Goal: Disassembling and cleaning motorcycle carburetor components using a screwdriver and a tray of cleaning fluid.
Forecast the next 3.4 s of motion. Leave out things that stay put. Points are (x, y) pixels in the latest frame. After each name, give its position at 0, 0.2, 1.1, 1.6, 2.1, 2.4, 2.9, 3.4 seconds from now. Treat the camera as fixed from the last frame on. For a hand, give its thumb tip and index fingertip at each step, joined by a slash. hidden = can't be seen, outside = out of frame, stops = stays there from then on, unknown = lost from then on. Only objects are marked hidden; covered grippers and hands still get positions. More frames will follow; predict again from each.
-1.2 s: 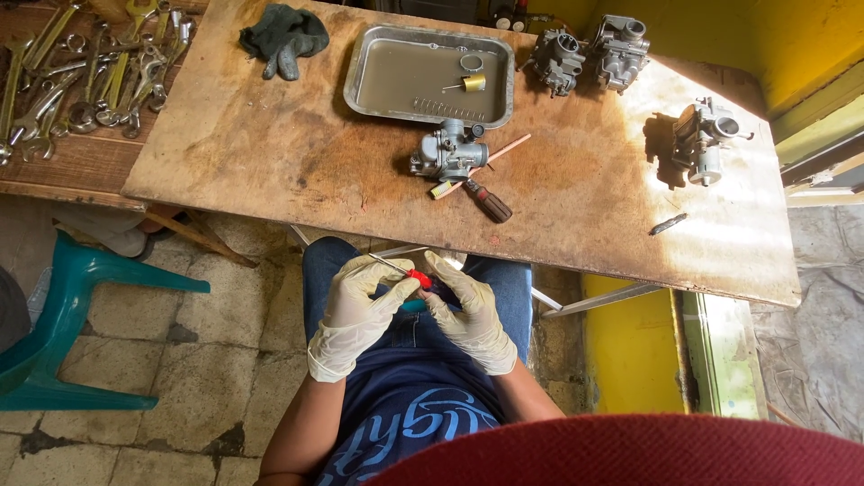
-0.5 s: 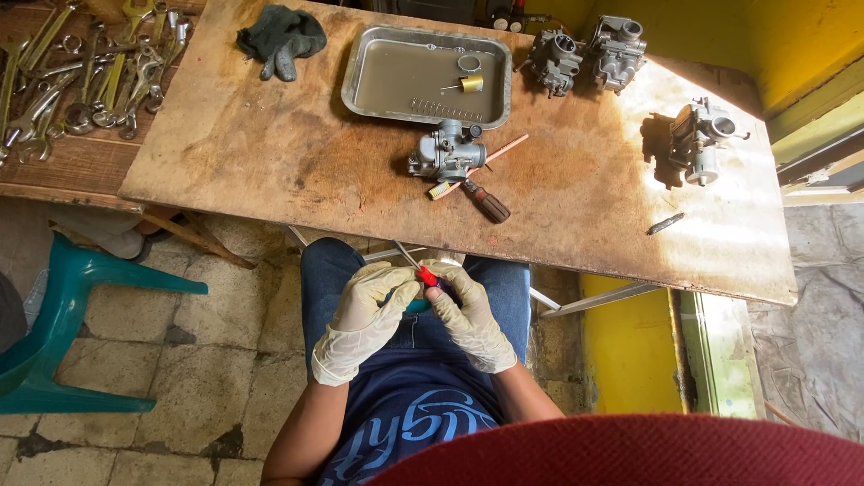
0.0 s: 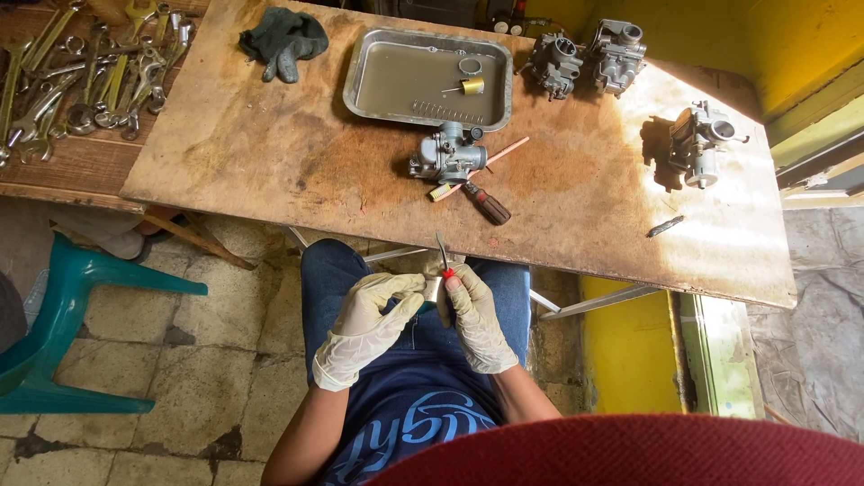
purple and red handled screwdriver: (448, 275) (454, 277) (472, 256) (521, 194) (548, 168) (534, 166) (529, 158) (526, 160)
left hand: (426, 297)/(426, 281) (427, 298)/(429, 283) (420, 249)/(424, 232) (432, 185)/(413, 141) (441, 192)/(419, 134) stops
right hand: (449, 276)/(430, 274) (455, 278)/(437, 284) (464, 293)/(473, 246) (523, 221)/(535, 196) (571, 168)/(596, 154) (565, 150)/(587, 140) (558, 139)/(578, 131) (554, 140)/(574, 127)

